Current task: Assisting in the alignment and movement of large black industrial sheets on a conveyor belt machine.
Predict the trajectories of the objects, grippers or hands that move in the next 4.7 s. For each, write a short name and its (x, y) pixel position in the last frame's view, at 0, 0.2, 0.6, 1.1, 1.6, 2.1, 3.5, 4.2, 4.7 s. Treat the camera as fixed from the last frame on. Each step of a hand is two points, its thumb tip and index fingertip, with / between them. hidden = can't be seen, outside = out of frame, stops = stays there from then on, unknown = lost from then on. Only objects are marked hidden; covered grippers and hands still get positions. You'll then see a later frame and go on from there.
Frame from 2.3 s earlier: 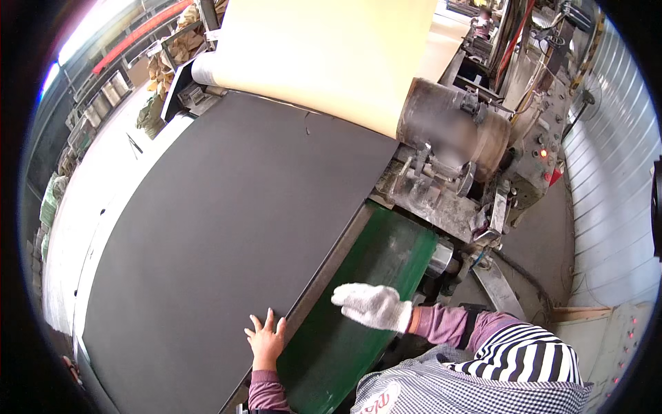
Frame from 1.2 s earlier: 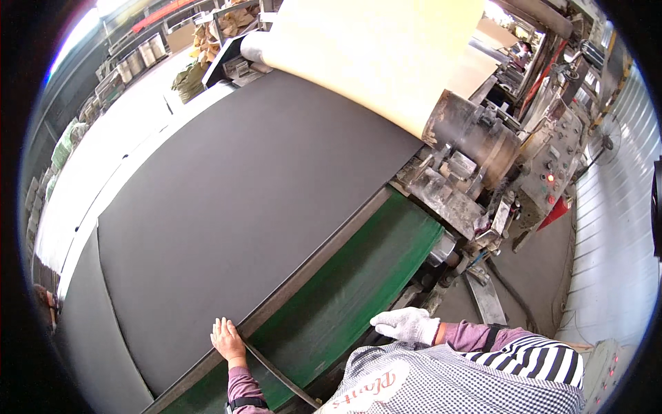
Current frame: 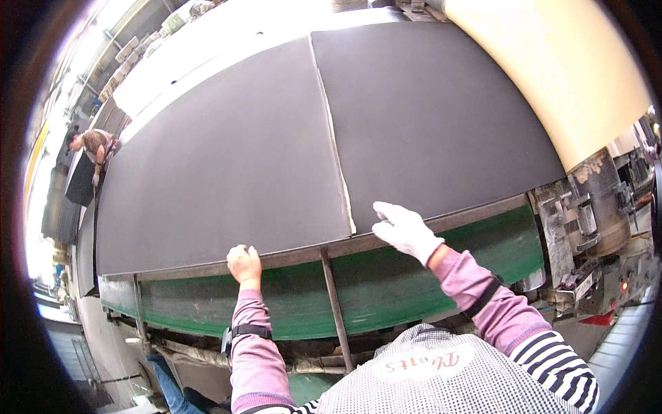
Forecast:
large black sheet: (217, 160) (242, 142) (318, 127) (425, 118) (442, 110) (394, 113) (397, 121) stops
large black sheet: hidden hidden hidden hidden hidden (142, 140) (179, 188) (262, 153) (334, 129)
left hand: (252, 248)/(244, 248) (236, 250)/(228, 250) (282, 246)/(277, 243) (260, 242)/(254, 244) (366, 228)/(354, 226) (275, 241)/(274, 231) (268, 235)/(248, 229) (315, 221)/(303, 212) (269, 240)/(262, 241)
right hand: (379, 228)/(381, 207) (376, 205)/(383, 186) (448, 185)/(450, 183) (484, 197)/(489, 182) (499, 180)/(497, 169) (451, 297)/(446, 285) (491, 340)/(489, 340) (482, 358)/(483, 358) (483, 385)/(486, 388)

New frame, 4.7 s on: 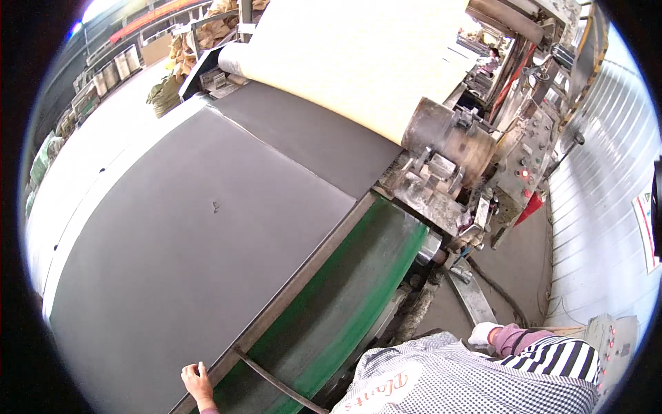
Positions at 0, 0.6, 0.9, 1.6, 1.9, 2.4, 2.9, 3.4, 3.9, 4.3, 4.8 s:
large black sheet: (186, 243) (263, 187) (280, 178) (221, 242) (219, 244) (203, 252) (350, 128) (350, 128) (350, 128) (350, 128) hidden
large black sheet: hidden hidden (85, 375) (85, 375) (85, 375) (85, 375) (119, 329) (153, 303) (189, 246) (221, 231) (218, 229)
left hand: (200, 365)/(197, 369) (271, 304)/(256, 308) (288, 288)/(284, 278) (251, 309)/(238, 313) (201, 349)/(196, 344) (235, 319)/(218, 328) (190, 372)/(173, 374) (228, 334)/(214, 329) (186, 374)/(184, 380) (239, 333)/(230, 338) (242, 314)/(233, 301)
right hand: (471, 342)/(477, 340) (443, 352)/(447, 351) (439, 347)/(441, 348) unknown

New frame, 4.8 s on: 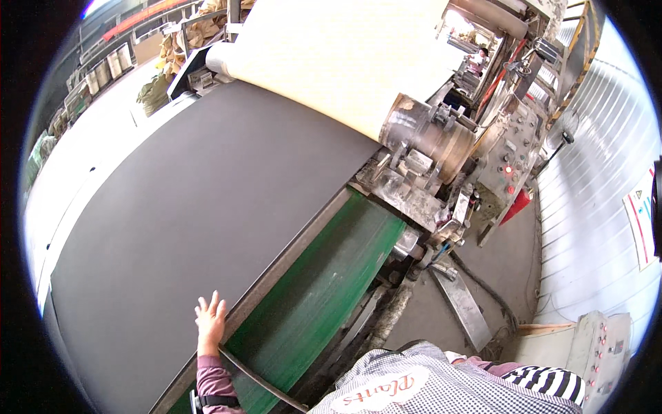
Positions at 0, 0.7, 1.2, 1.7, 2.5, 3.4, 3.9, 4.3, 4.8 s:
large black sheet: (197, 223) (207, 218) (210, 215) (213, 207) (213, 207) (213, 207) hidden hidden hidden
large black sheet: hidden hidden hidden hidden (140, 282) (192, 223) (197, 221) (186, 222) (194, 225)
left hand: (221, 307)/(214, 295) (231, 300)/(219, 293) (198, 346)/(193, 337) (228, 302)/(213, 294) (160, 354)/(159, 365) (231, 312)/(216, 303) (167, 341)/(170, 351) (198, 337)/(194, 345) (221, 315)/(206, 309)
right hand: (433, 360)/(439, 354) (430, 361)/(436, 355) (431, 341)/(437, 334) (430, 312)/(435, 303) (433, 347)/(438, 340) (430, 357)/(433, 354) (427, 359)/(429, 357) (427, 356)/(430, 354) (421, 339)/(424, 336)

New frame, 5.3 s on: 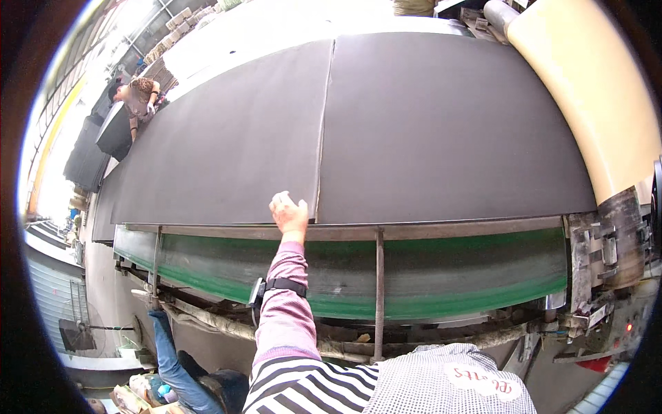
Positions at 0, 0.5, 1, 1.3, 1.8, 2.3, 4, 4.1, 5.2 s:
large black sheet: (222, 145) (310, 134) (364, 126) (424, 126) (518, 147) (503, 143) (476, 142) stops
large black sheet: hidden hidden hidden hidden hidden (202, 124) (240, 165) (247, 161) (346, 132)
left hand: (304, 203)/(292, 195) (354, 219)/(337, 204) (268, 207)/(261, 215) (303, 216)/(298, 219) (415, 219)/(396, 221) (424, 221)/(427, 207) (270, 201)/(257, 191) (264, 202)/(250, 194) (243, 193)/(236, 200)
right hand: (489, 348)/(491, 349) (486, 365)/(487, 367) (467, 404)/(467, 405) (460, 398)/(461, 401) (461, 393)/(459, 394) (460, 393)/(459, 394) (400, 408)/(396, 407) (399, 407)/(396, 406) (362, 368)/(360, 370)

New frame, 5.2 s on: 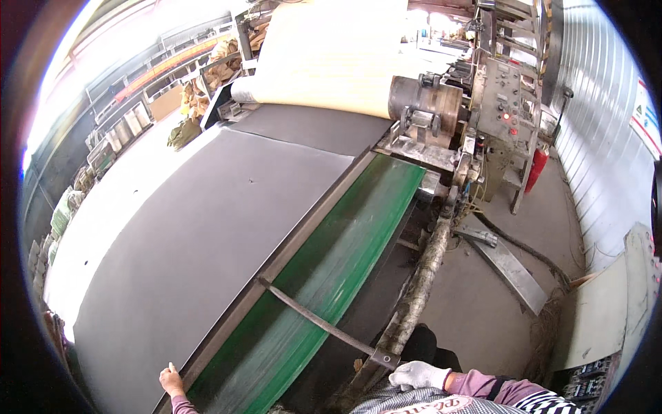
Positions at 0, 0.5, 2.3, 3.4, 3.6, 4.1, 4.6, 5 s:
large black sheet: (191, 248) (217, 222) (296, 148) (296, 148) (296, 148) (296, 148) hidden hidden
large black sheet: hidden hidden hidden (159, 283) (174, 263) (200, 235) (225, 213) (218, 219)
left hand: (168, 362)/(169, 373) (228, 307)/(222, 319) (220, 288)/(229, 293) (183, 349)/(170, 352) (199, 327)/(190, 331) (174, 345)/(175, 355) (239, 284)/(229, 298) (196, 331)/(195, 330)
right hand: (391, 380)/(395, 385) (390, 376)/(397, 383) (386, 368)/(391, 377) (402, 369)/(404, 376) stops

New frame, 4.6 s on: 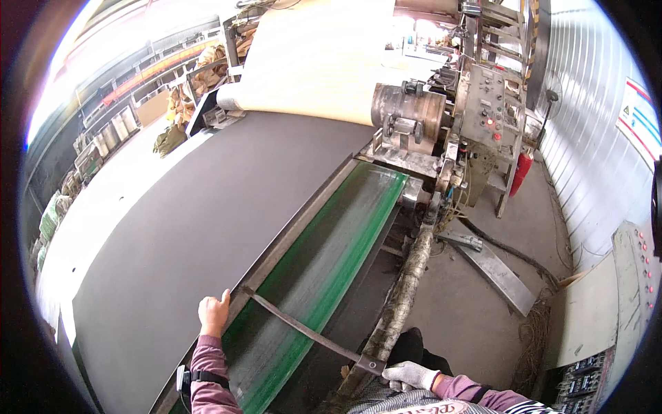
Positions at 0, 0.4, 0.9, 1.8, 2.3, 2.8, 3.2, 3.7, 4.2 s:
large black sheet: (207, 223) (201, 227) (188, 237) (284, 142) (284, 142) (284, 142) (284, 142) hidden hidden
large black sheet: hidden (81, 368) (81, 368) (110, 357) (142, 313) (170, 272) (186, 247) (198, 226) (206, 229)
left hand: (223, 292)/(214, 306) (183, 339)/(182, 339) (230, 303)/(215, 308) (214, 301)/(201, 293) (167, 363)/(165, 371) (152, 367)/(155, 379) (186, 347)/(186, 355) (248, 270)/(237, 286) (185, 345)/(182, 334)

